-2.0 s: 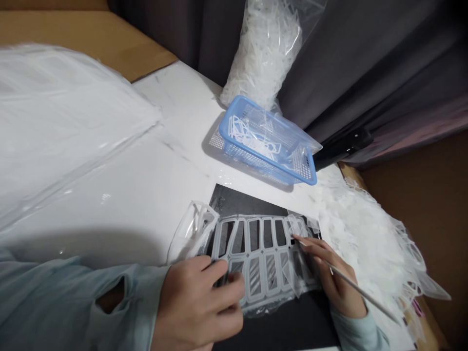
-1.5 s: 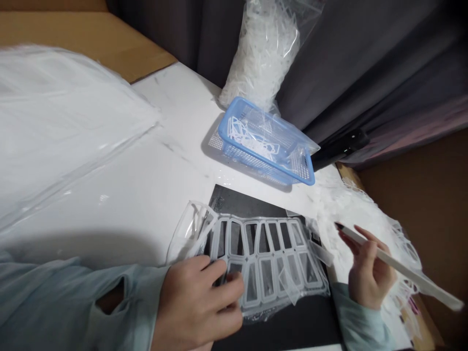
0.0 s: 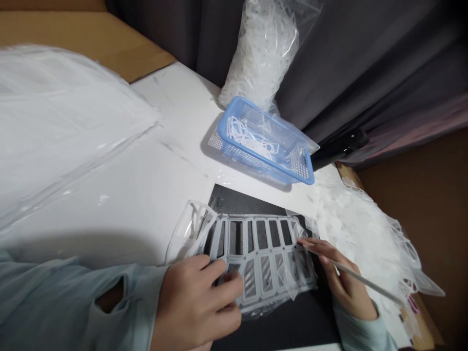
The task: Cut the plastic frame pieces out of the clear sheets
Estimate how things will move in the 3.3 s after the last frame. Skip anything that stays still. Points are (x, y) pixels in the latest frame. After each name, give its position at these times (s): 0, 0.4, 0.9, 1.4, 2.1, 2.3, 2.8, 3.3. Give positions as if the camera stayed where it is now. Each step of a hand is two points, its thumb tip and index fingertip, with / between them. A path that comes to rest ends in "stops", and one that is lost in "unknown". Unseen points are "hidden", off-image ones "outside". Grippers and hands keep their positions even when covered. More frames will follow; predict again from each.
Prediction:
white craft knife: (352, 274) (363, 264) (352, 264) (350, 272) (409, 279) (407, 276) (341, 280) (381, 288)
left hand: (212, 319)/(226, 310) (213, 316)/(225, 311) (211, 320)/(225, 310) (209, 316)/(224, 313) (207, 316)/(226, 310) (211, 315)/(226, 308) (221, 316)/(235, 301) (223, 326)/(248, 307)
right hand: (320, 257)/(305, 247) (334, 245)/(324, 233) (321, 254)/(308, 243) (316, 254)/(303, 244) (383, 247)/(376, 229) (389, 245)/(379, 229) (328, 253)/(323, 251) (349, 263)/(362, 272)

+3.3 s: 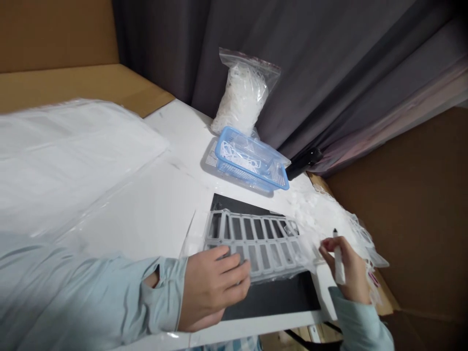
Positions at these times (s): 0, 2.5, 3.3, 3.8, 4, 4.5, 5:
white craft knife: (339, 258) (295, 288) (278, 297) (309, 281) (287, 288) (281, 296) (285, 290)
clear sheet of white plastic frames: (254, 244) (263, 250) (259, 244) stops
left hand: (230, 298)/(248, 280) outside/(226, 316) outside/(225, 316) (219, 348)/(225, 315) outside/(225, 314) outside/(227, 312) outside/(227, 315)
right hand: (317, 244)/(327, 250) (268, 263)/(262, 249) (248, 279)/(234, 267) (276, 264)/(266, 254) (257, 283)/(246, 278) (249, 280)/(233, 269) (253, 286)/(239, 278)

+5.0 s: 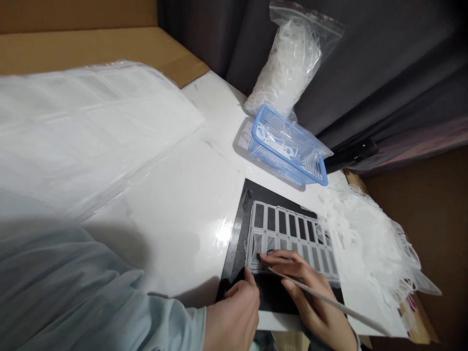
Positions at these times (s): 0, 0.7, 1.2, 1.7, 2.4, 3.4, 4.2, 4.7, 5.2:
white craft knife: (325, 298) (319, 298) (327, 294) (323, 287) (318, 287) (351, 267) (328, 281) (318, 306) (352, 290)
right hand: (284, 283)/(270, 271) (277, 269)/(264, 260) (287, 255)/(274, 239) (284, 261)/(270, 248) (281, 274)/(267, 265) (316, 240)/(308, 227) (295, 269)/(283, 265) (284, 281)/(273, 271) (321, 257)/(315, 240)

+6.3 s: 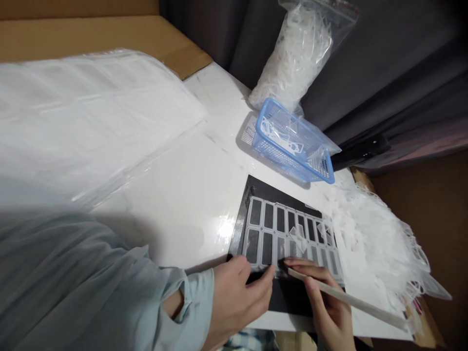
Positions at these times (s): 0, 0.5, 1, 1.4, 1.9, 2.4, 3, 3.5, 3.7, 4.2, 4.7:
white craft knife: (344, 297) (331, 315) (338, 310) (383, 301) (354, 313) (339, 310) (323, 321) (383, 309) (381, 310) (349, 314) (340, 326)
clear sheet of white plastic frames: (288, 237) (288, 239) (289, 240) (295, 243) (288, 243) (289, 244) (289, 246) (288, 245) (286, 246) stops
left hand: (240, 324)/(274, 288) (232, 325)/(274, 285) (240, 317)/(274, 286) (239, 318)/(276, 283) (267, 315)/(276, 270) (265, 304)/(273, 275) (260, 299)/(273, 272) (255, 303)/(271, 274) (255, 312)/(274, 274) (257, 292)/(261, 279) (250, 304)/(276, 287)
right hand: (307, 278)/(293, 272) (299, 288)/(285, 275) (313, 275)/(307, 254) (356, 272)/(346, 258) (317, 287)/(303, 281) (299, 289)/(286, 280) (294, 295)/(282, 279) (353, 275)/(348, 263) (349, 280)/(339, 266) (311, 294)/(296, 289) (304, 302)/(290, 291)

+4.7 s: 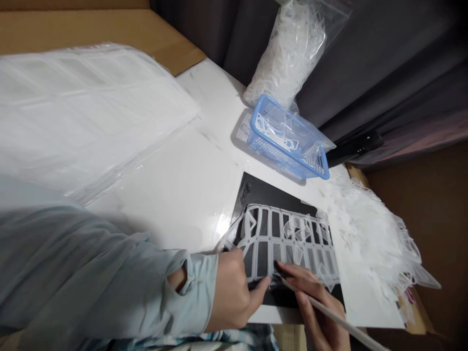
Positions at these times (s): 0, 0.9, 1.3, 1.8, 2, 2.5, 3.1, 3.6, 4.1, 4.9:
white craft knife: (333, 315) (373, 303) (343, 319) (339, 316) (317, 318) (350, 309) (354, 316) (341, 314) (316, 319) (380, 304)
left hand: (247, 297)/(271, 280) (253, 299)/(250, 292) (267, 301)/(253, 297) (259, 305)/(256, 300) (262, 300)/(258, 296) (263, 297)/(256, 295) (264, 303)/(258, 295) (262, 302)/(265, 293) (261, 301)/(262, 291) (259, 297)/(262, 287)
right hand: (299, 294)/(285, 283) (343, 276)/(331, 265) (306, 297)/(291, 290) (298, 291)/(286, 283) (292, 298)/(280, 284) (325, 279)/(319, 260) (322, 287)/(306, 280) (302, 292)/(289, 284) (295, 299)/(281, 280) (351, 273)/(343, 261)

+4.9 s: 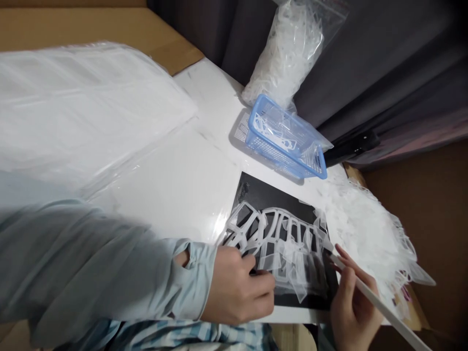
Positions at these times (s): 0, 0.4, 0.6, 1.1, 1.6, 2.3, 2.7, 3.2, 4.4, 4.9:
white craft knife: (378, 303) (342, 313) (341, 313) (318, 320) (388, 304) (350, 317) (337, 333) (321, 330) (337, 319) (370, 297)
clear sheet of white plastic frames: (274, 245) (271, 245) (270, 245) (270, 246) (269, 245) (268, 247) (268, 248) (267, 248) stops
right hand: (349, 272)/(341, 261) (307, 292)/(291, 290) (303, 292)/(289, 288) (297, 290)/(286, 267) (345, 269)/(335, 257) (311, 296)/(295, 289) (300, 306)/(290, 296) (307, 300)/(295, 280) (296, 292)/(283, 280) (332, 264)/(320, 253)

